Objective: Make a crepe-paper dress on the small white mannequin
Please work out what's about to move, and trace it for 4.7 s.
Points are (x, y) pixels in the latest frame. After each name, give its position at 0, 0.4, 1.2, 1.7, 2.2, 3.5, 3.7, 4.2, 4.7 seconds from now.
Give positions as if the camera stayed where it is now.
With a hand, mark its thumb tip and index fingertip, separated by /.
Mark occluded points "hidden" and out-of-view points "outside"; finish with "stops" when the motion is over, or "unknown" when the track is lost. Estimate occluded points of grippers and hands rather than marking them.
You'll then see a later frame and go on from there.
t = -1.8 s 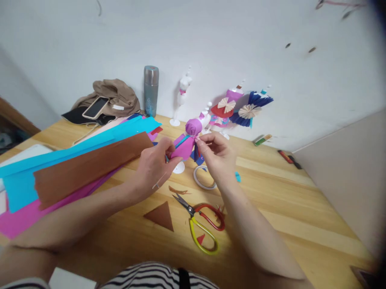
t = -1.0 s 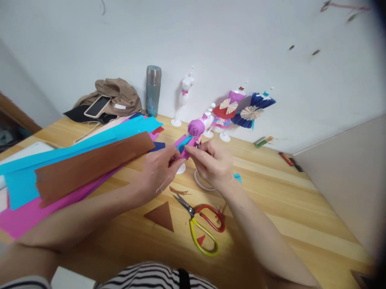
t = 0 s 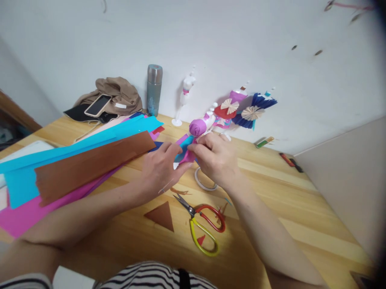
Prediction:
left hand: (187, 160)/(181, 153) (185, 154)/(178, 162) (182, 162)/(175, 155) (183, 152)/(178, 160) (184, 152)/(179, 159) (187, 147)/(181, 157) (186, 147)/(181, 157) (187, 146)/(179, 158) (186, 140)/(187, 125)
right hand: (193, 146)/(190, 152) (192, 146)/(190, 153) (192, 145)/(189, 150) (198, 147)/(197, 144) (197, 145)/(188, 142) (200, 143)/(210, 127) (188, 151)/(218, 113) (191, 139)/(216, 109) (191, 137)/(216, 109)

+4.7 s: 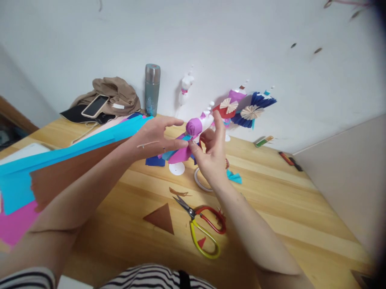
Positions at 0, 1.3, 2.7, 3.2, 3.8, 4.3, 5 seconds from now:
left hand: (185, 141)/(186, 125) (187, 147)/(196, 141) (194, 148)/(196, 140) (196, 146)/(195, 142) (196, 145)/(192, 142) (195, 145)/(193, 141) (196, 144)/(190, 142)
right hand: (190, 138)/(215, 109) (188, 142)/(214, 110) (192, 157)/(193, 135) (202, 144)/(203, 152) (203, 145)/(204, 152) (204, 143)/(205, 149) (202, 146)/(202, 149)

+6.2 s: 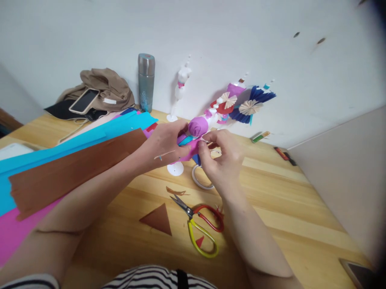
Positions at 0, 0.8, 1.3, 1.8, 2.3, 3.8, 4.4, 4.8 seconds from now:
brown crepe-paper triangle: (159, 219) (159, 219) (159, 219) (159, 219) (159, 219) (159, 219) (153, 219) (149, 223)
left hand: (194, 142)/(188, 141) (192, 144)/(189, 140) (196, 139)/(188, 141) (192, 136)/(185, 142) (190, 136)/(184, 140) (188, 133)/(181, 139) stops
right hand: (203, 141)/(202, 148) (201, 140)/(201, 145) (201, 140)/(200, 146) (200, 140)/(201, 147) (202, 138)/(204, 143) (174, 204)/(175, 214) (165, 207)/(163, 204) (158, 219)/(160, 228)

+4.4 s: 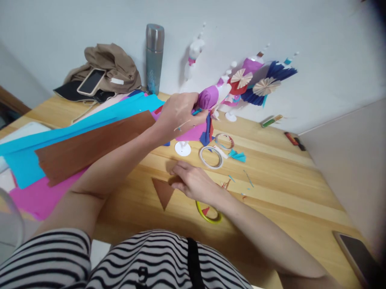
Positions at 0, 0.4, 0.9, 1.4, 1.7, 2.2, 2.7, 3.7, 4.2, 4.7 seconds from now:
brown crepe-paper triangle: (164, 191) (161, 194) (186, 161) (200, 154) (217, 127) (210, 122) (207, 125) (207, 125) (229, 137) (218, 136)
right hand: (174, 181)/(172, 179) (169, 191)/(171, 199) (193, 162)/(193, 160) (203, 156)/(204, 148) (216, 131)/(217, 133) (209, 128)/(217, 129) (207, 128)/(215, 132) (206, 128)/(213, 132) (225, 141)/(233, 138) (214, 141)/(217, 130)

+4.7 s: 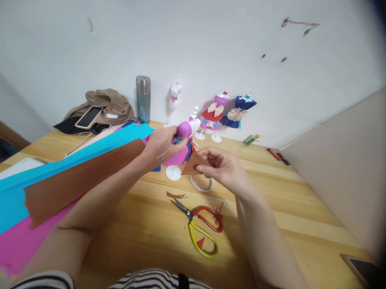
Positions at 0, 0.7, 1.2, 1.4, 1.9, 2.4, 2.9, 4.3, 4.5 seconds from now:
brown crepe-paper triangle: (194, 165) (197, 163) (200, 162) (197, 162) (188, 163) (188, 161) (191, 160) (184, 156) (184, 156)
right hand: (194, 168)/(196, 158) (203, 160)/(211, 159) (200, 156)/(203, 157) (199, 154)/(201, 155) (191, 155)/(195, 154) (195, 152)/(198, 154) (199, 152)/(200, 153) (187, 144)/(190, 146) (186, 144)/(191, 144)

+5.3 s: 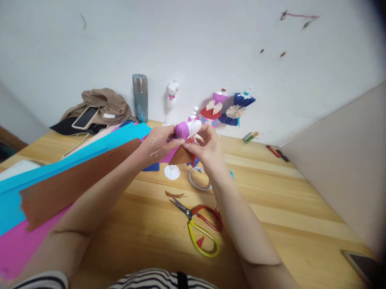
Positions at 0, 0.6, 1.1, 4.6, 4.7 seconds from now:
right hand: (181, 142)/(191, 133) (182, 143)/(191, 134) (183, 144)/(190, 134) (192, 159)/(195, 162) (189, 161)/(193, 161)

